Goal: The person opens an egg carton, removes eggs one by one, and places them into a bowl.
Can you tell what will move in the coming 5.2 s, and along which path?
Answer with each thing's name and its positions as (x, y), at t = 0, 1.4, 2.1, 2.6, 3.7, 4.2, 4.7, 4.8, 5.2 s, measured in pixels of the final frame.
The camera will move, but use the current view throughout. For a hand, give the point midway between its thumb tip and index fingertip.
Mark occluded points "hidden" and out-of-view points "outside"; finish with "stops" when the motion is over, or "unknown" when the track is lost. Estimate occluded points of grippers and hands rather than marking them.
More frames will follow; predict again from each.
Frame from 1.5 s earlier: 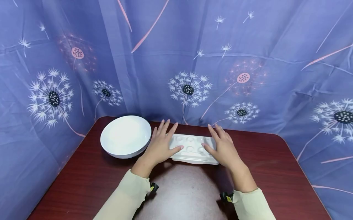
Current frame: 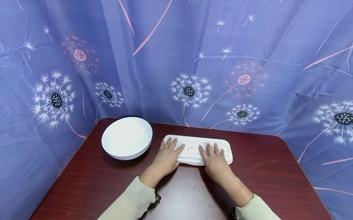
left hand: (183, 154) (187, 146) (186, 147) (186, 148) (187, 149) (187, 153) (186, 152) (187, 152) (186, 150)

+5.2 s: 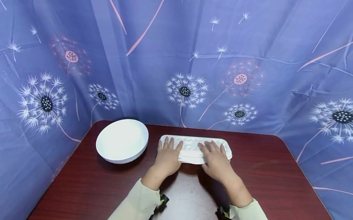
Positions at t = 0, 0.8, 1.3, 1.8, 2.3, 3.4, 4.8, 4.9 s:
white plastic egg carton: (194, 150) (194, 149) (194, 150) (194, 149) (195, 149) (195, 146) (195, 142) (195, 142)
left hand: (183, 151) (173, 146) (168, 143) (162, 143) (162, 140) (162, 135) stops
right hand: (203, 154) (215, 148) (222, 148) (228, 148) (230, 145) (233, 141) (234, 136) (233, 136)

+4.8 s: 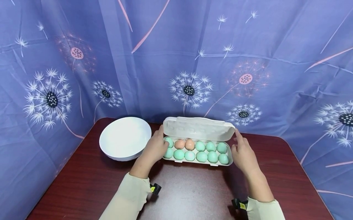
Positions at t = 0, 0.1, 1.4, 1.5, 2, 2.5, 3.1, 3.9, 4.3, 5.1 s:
right hand: (237, 136) (236, 136) (232, 138) (231, 139) stops

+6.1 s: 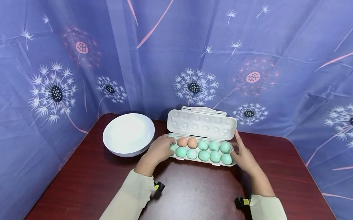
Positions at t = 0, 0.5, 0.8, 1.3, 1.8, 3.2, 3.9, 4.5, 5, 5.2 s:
mint green egg: (173, 150) (173, 149) (173, 149) (173, 147) (172, 143) (157, 128) (144, 127) (141, 133) (140, 136) (140, 137)
left hand: (175, 149) (175, 150) (175, 149) (174, 150) (174, 144) (160, 127) (147, 126) (143, 132) (142, 135) (142, 136)

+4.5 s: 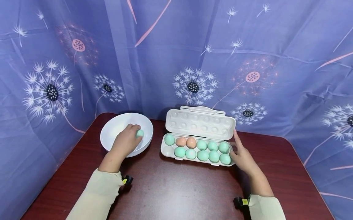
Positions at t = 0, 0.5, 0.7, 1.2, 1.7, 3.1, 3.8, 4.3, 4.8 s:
left hand: (142, 132) (141, 135) (141, 136) (142, 137) (142, 139) (144, 131) (160, 132) (176, 143) (184, 150)

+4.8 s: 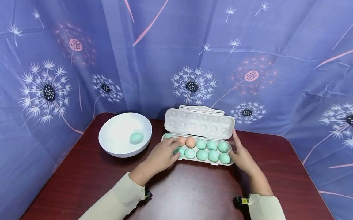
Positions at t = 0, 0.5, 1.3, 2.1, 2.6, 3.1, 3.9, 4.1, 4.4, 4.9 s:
mint green egg: (180, 152) (181, 152) (181, 152) (181, 151) (181, 149) (177, 142) (161, 126) (155, 123) (148, 123) (140, 129)
left hand: (183, 150) (184, 151) (184, 151) (185, 150) (184, 149) (181, 142) (164, 126) (158, 123) (150, 121) (144, 126)

